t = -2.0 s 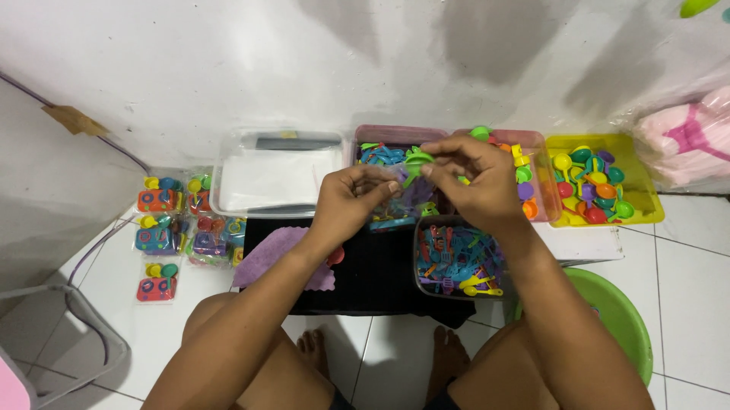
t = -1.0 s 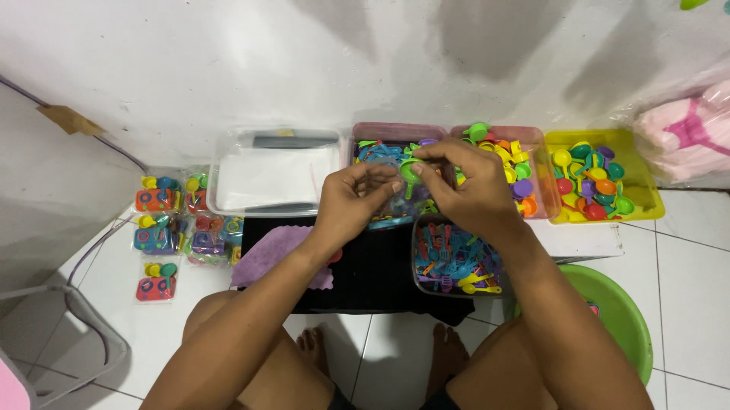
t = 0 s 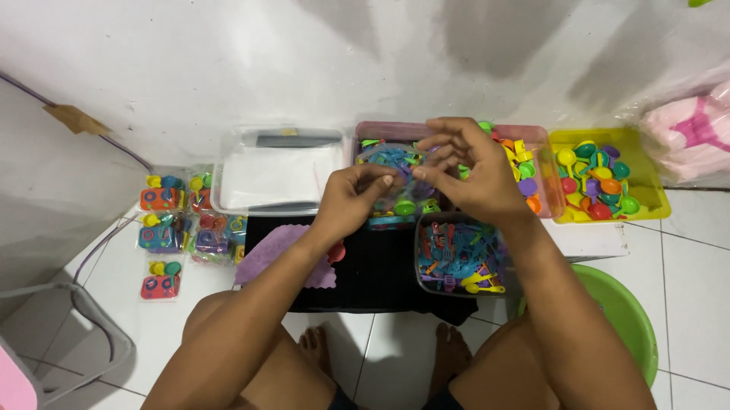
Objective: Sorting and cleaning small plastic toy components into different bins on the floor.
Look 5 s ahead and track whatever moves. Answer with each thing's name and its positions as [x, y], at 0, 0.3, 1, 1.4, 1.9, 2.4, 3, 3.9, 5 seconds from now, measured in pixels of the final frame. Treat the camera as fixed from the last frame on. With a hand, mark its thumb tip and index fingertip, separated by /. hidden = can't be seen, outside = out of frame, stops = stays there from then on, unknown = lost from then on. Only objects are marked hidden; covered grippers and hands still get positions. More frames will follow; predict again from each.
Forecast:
clear plastic bag with blue toy stove: [397, 191] [389, 191] [371, 182] [360, 180] [340, 163] [351, 169] [398, 184] [403, 226] [388, 216]
green toy pan: [405, 207] [395, 215] [379, 196] [379, 198] [337, 189] [356, 192] [374, 215] [399, 252] [381, 238]
red toy pot: [336, 253] [336, 253] [336, 253] [336, 253] [336, 253] [340, 260] [462, 121] [420, 168] [395, 183]
left hand: [389, 181]/[395, 173] [383, 175]/[389, 164] [356, 159]/[362, 145] [346, 160]/[354, 147] [320, 146]/[331, 136] [334, 151]/[342, 141] [373, 194]/[383, 186] [392, 209]/[402, 198] [393, 196]/[392, 181]
right hand: [418, 175]/[428, 126] [412, 191]/[412, 183] [364, 201]/[370, 167] [368, 201]/[370, 181] [351, 249]/[351, 244] [343, 253]/[340, 253] [494, 129]/[498, 119] [445, 172]/[438, 162] [412, 179]/[406, 180]

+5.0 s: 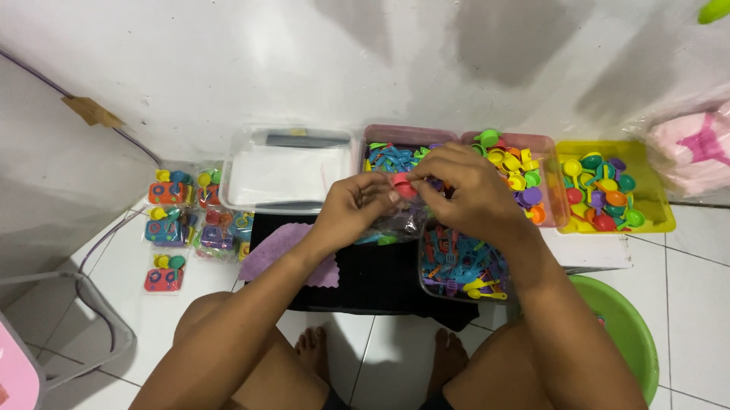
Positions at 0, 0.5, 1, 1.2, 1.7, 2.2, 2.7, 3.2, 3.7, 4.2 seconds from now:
clear plastic bag with blue toy stove: [394, 219] [387, 212] [381, 196] [380, 197] [405, 184] [404, 177] [402, 179] [400, 180] [392, 163] [403, 169]
green toy pan: [386, 240] [385, 229] [384, 220] [385, 220] [411, 209] [419, 191] [411, 194] [413, 180] [416, 176] [415, 192]
red toy pot: [403, 186] [393, 189] [372, 208] [365, 217] [388, 204] [393, 189] [385, 196] [385, 187] [386, 184] [388, 193]
left hand: [399, 199]/[399, 184] [389, 184]/[392, 169] [377, 165]/[382, 158] [381, 165]/[385, 153] [392, 216]/[392, 195] [400, 198]/[397, 177] [391, 183]/[392, 171] [381, 172]/[388, 164] [379, 169]/[387, 158] [383, 179]/[388, 165]
right hand: [419, 182]/[413, 183] [404, 187]/[404, 186] [393, 190]/[398, 164] [400, 189]/[398, 181] [432, 161]/[433, 153] [428, 175]/[427, 172] [426, 178]/[427, 171] [395, 215]/[431, 137] [405, 199]/[418, 145] [425, 170]/[426, 159]

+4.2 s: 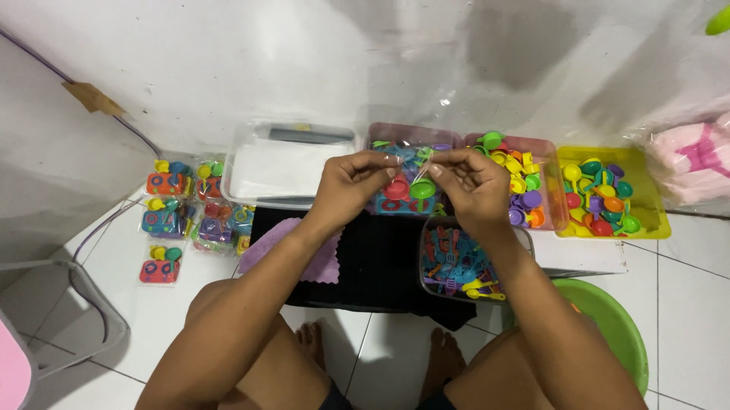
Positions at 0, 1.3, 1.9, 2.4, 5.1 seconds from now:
clear plastic bag with blue toy stove: [411, 165] [414, 162] [414, 173] [429, 186] [81, 328]
green toy pan: [422, 189] [424, 180] [427, 174] [451, 181] [90, 313]
red toy pot: [396, 189] [397, 177] [401, 173] [423, 180] [67, 315]
left hand: [391, 175]/[395, 161] [384, 158]/[381, 148] [388, 161]/[386, 156] [413, 196]/[398, 148] [142, 259]/[106, 265]
right hand: [432, 167]/[434, 157] [449, 164]/[454, 154] [446, 160]/[448, 156] [469, 147]/[470, 138] unknown

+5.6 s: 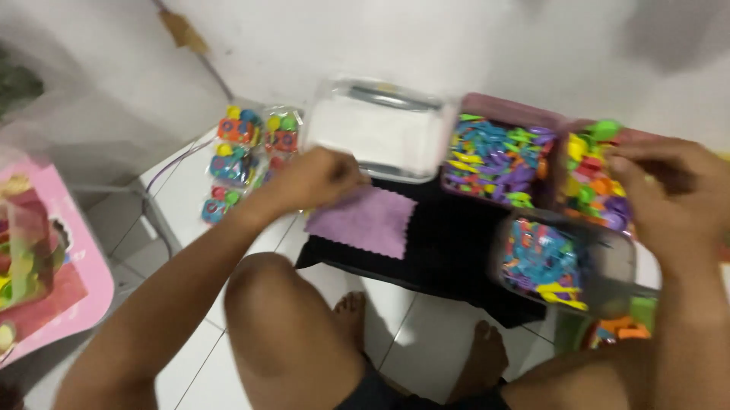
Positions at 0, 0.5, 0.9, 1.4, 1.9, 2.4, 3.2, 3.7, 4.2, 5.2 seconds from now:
purple cloth: [365, 220] [370, 239] [481, 191] outside [625, 176] [695, 199] outside outside outside outside
left hand: [355, 182]/[356, 184] [404, 217]/[383, 217] [551, 228]/[542, 223] outside outside outside outside outside outside outside
right hand: [617, 166]/[631, 158] [568, 184]/[566, 175] [497, 156]/[445, 173] outside [597, 186]/[590, 175] [667, 194]/[679, 197] outside outside outside outside

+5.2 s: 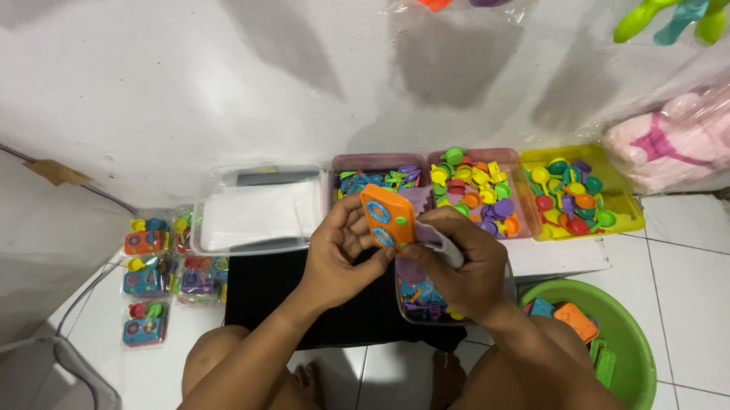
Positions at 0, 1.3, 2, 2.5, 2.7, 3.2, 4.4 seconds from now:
purple cloth: [427, 230] [404, 279] [409, 274] [407, 268] stops
orange toy stove: [388, 220] [376, 224] [388, 235] stops
left hand: [395, 255]/[381, 198] [380, 241]/[368, 235] [391, 247]/[394, 240] [394, 244]/[395, 231] [390, 251]/[394, 229] [393, 247]/[392, 234] [396, 244]/[395, 230]

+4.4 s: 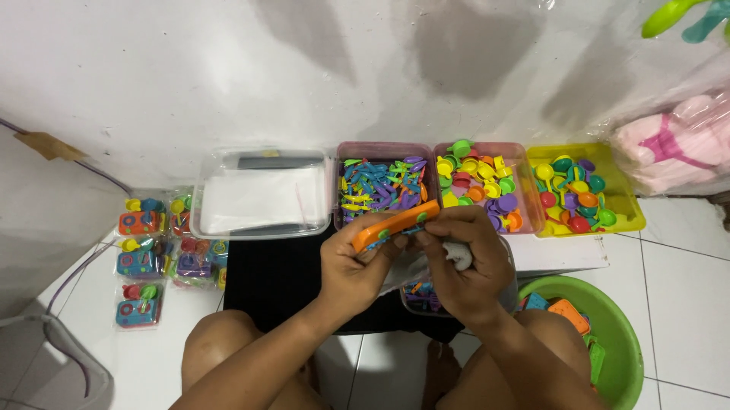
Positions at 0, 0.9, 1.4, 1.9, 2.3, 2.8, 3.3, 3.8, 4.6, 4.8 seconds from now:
purple cloth: [422, 262] [437, 265] [437, 269] [439, 270] [416, 283] [416, 285] [414, 283] [413, 295] [422, 280] [419, 293]
orange toy stove: [396, 227] [401, 239] [403, 240] [401, 244] [400, 245] [401, 248] [395, 247] [398, 254] [399, 255] [389, 244]
left hand: [406, 236]/[407, 222] [419, 246]/[408, 242] [419, 250]/[414, 234] [419, 253]/[410, 239] [422, 256]/[420, 244] [417, 253]/[418, 238] [417, 261]/[410, 247] [412, 256]/[421, 250] [423, 271]/[413, 257] [409, 257]/[400, 243]
right hand: [425, 230]/[430, 227] [430, 232]/[433, 236] [431, 237]/[437, 242] [430, 245]/[436, 236] [426, 247]/[434, 225] [427, 248]/[433, 244] [420, 250]/[420, 234] [419, 259]/[430, 254] [427, 252]/[426, 242] [429, 257]/[427, 225]

